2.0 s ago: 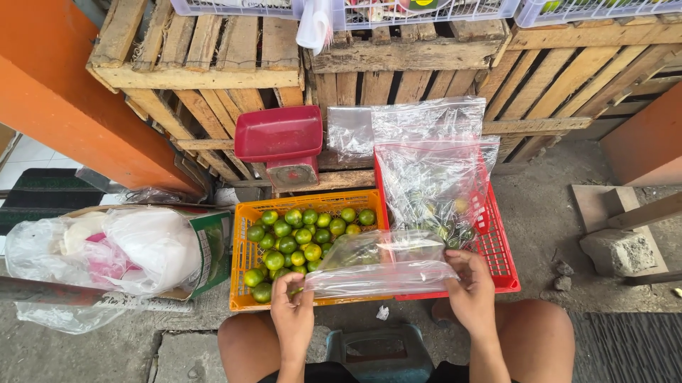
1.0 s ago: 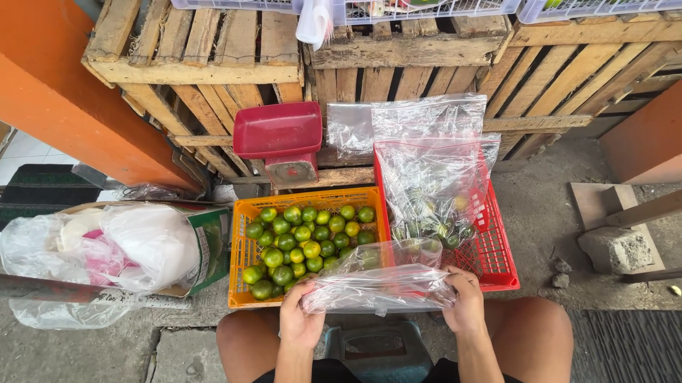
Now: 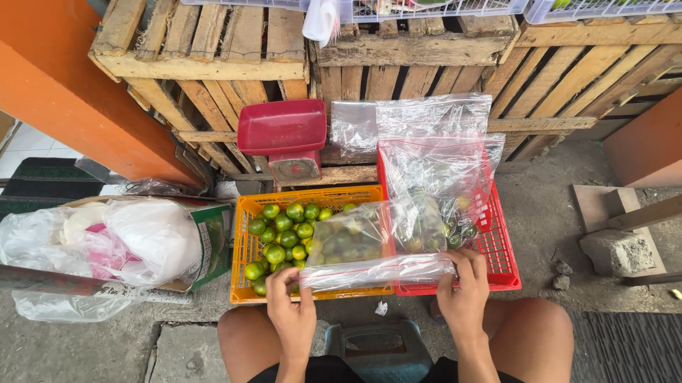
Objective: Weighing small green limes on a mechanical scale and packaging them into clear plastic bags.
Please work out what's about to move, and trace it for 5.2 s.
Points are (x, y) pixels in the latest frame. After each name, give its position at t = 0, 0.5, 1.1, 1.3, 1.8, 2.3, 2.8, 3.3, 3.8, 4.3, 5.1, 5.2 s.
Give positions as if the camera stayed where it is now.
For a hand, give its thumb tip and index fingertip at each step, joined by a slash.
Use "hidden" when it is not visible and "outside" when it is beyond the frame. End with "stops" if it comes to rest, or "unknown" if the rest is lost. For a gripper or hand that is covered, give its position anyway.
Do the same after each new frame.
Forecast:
clear plastic zip bag: (377, 253) (382, 280) (388, 285) (384, 278) (376, 262) (377, 263) (376, 288) (371, 286) (400, 283) (419, 280) (416, 284) (415, 286)
left hand: (303, 278)/(297, 269) (317, 283)/(316, 287) (324, 288)/(316, 302) (334, 295)/(316, 294) (302, 286)/(299, 274) (310, 284)/(308, 269) (310, 294)/(307, 280) (317, 276)/(315, 292) (339, 276)/(334, 280) (354, 277)/(353, 275) (356, 292)/(354, 284) (355, 297)/(349, 291)
right hand: (455, 273)/(445, 254) (449, 275)/(443, 255) (462, 276)/(456, 270) (460, 290)/(450, 264) (449, 278)/(458, 251) (447, 270)/(447, 252) (444, 280)/(439, 269) (423, 264)/(430, 274) (458, 276)/(456, 261) (488, 283)/(484, 261) (478, 290)/(464, 265) (465, 296)/(462, 266)

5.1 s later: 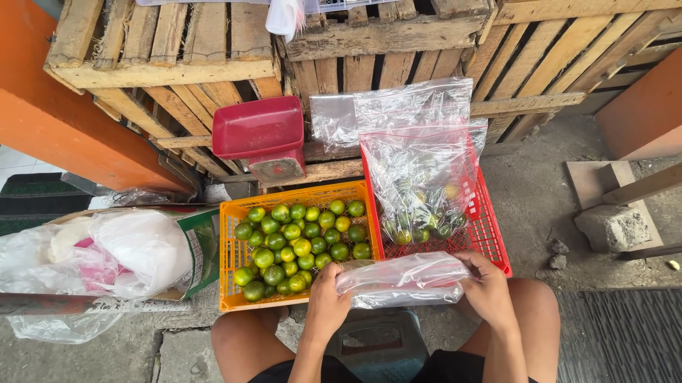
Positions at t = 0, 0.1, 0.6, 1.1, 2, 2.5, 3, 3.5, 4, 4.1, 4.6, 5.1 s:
clear plastic zip bag: (404, 280) (403, 283) (403, 292) (390, 309) (396, 284) (391, 289) (399, 285) (395, 281) (432, 280) (440, 279) (441, 275) (453, 261)
left hand: (344, 291)/(341, 283) (344, 296)/(336, 292) (350, 295)/(354, 281) (353, 307)/(339, 309) (363, 276)/(353, 276) (351, 282)/(350, 278) (348, 284)/(347, 278) (336, 286)/(331, 266) (386, 278)/(380, 267) (384, 275)/(383, 265) (382, 268)/(383, 259) (384, 263)/(381, 255)
right hand: (467, 282)/(452, 257) (453, 289)/(449, 258) (437, 278)/(434, 272) (417, 296)/(428, 297) (380, 309)/(400, 268) (432, 277)/(449, 240) (445, 272)/(453, 253) (447, 273)/(450, 251) (474, 265)/(490, 249) (488, 269)/(499, 263) (465, 279)/(477, 263) (501, 266)/(517, 256)

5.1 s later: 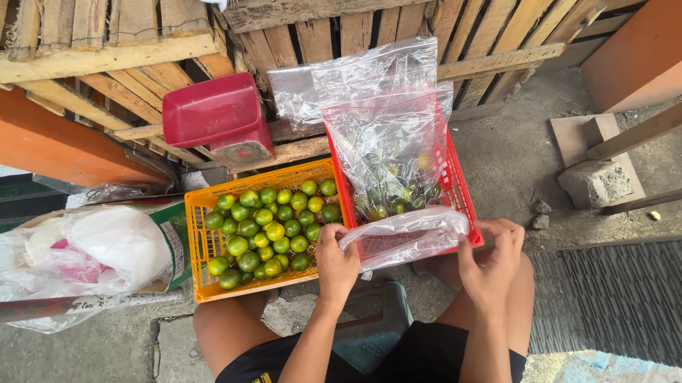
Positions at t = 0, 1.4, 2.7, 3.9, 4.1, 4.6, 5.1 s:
clear plastic zip bag: (406, 238) (407, 217) (336, 236) stops
left hand: (350, 241)/(346, 234) (399, 235)/(402, 228) (262, 255)/(250, 250) (259, 258)/(254, 253) stops
right hand: (464, 236)/(479, 225) (414, 230)/(413, 230) (274, 244)/(274, 220) (195, 124)/(208, 107) (208, 109)/(205, 108) (266, 219)/(254, 212) (239, 221)/(236, 204)

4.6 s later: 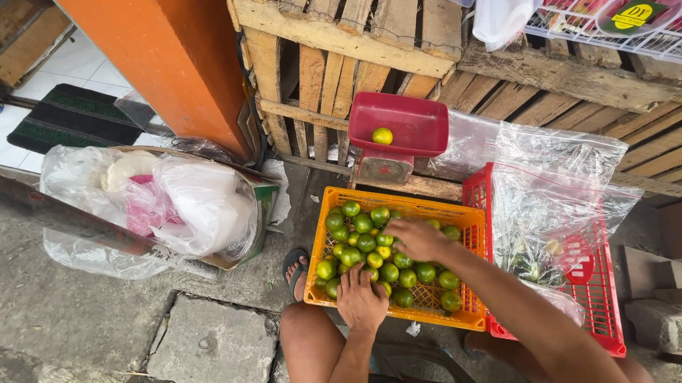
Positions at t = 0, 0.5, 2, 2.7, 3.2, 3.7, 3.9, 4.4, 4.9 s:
green lime: hidden hidden hidden hidden hidden (437, 268) (453, 200) (433, 133) (434, 129)
right hand: (395, 248)/(383, 236) (384, 242)/(381, 223) (415, 272)/(405, 254) (400, 296)/(394, 264) (416, 295)/(407, 275) (425, 279)/(417, 268) (435, 206)/(429, 193) (418, 145)/(427, 123) (432, 145)/(428, 132)

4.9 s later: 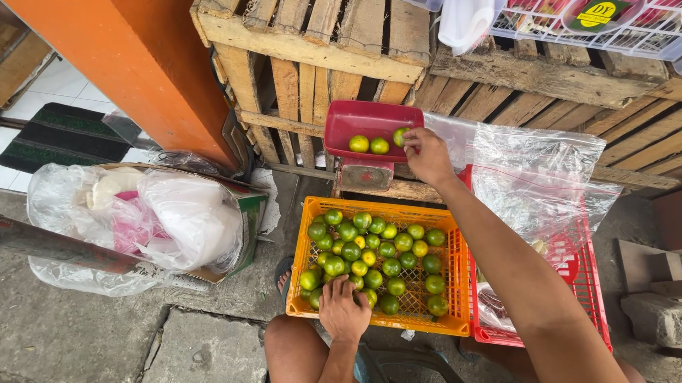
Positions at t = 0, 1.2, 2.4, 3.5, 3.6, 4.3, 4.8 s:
green lime: (402, 136) (368, 130) stops
large green lime: hidden hidden hidden (406, 172) (407, 150) (394, 149) (395, 144)
light green lime: hidden hidden hidden (419, 201) (416, 179) (404, 145) (406, 132)
right hand: (407, 150)/(402, 138) (409, 279)/(394, 245) (400, 295)/(393, 258) (407, 176)/(407, 161) (401, 152)/(408, 141) (397, 125)/(394, 127) (404, 124)/(407, 118)

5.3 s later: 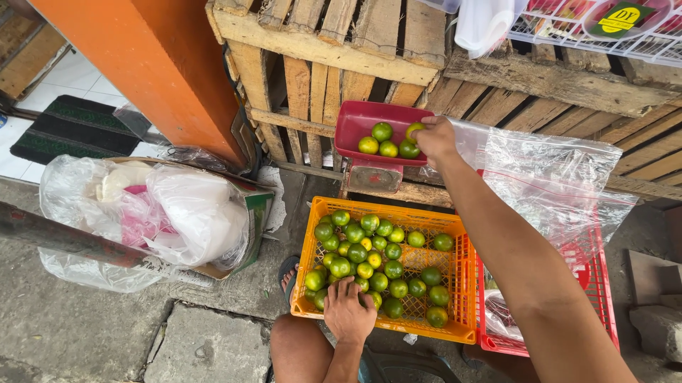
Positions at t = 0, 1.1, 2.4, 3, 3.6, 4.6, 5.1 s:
dark green lime: (430, 276) (430, 276) (416, 171) (368, 123) (360, 126) stops
green lime: (438, 296) (438, 296) (429, 190) (407, 158) (387, 128) (405, 120) (375, 111)
right hand: (411, 138)/(421, 123) (432, 203)/(419, 202) (420, 175)/(413, 159) (357, 134)/(371, 116) (384, 101)/(381, 114) (390, 126)/(405, 108) (393, 121)/(397, 112)

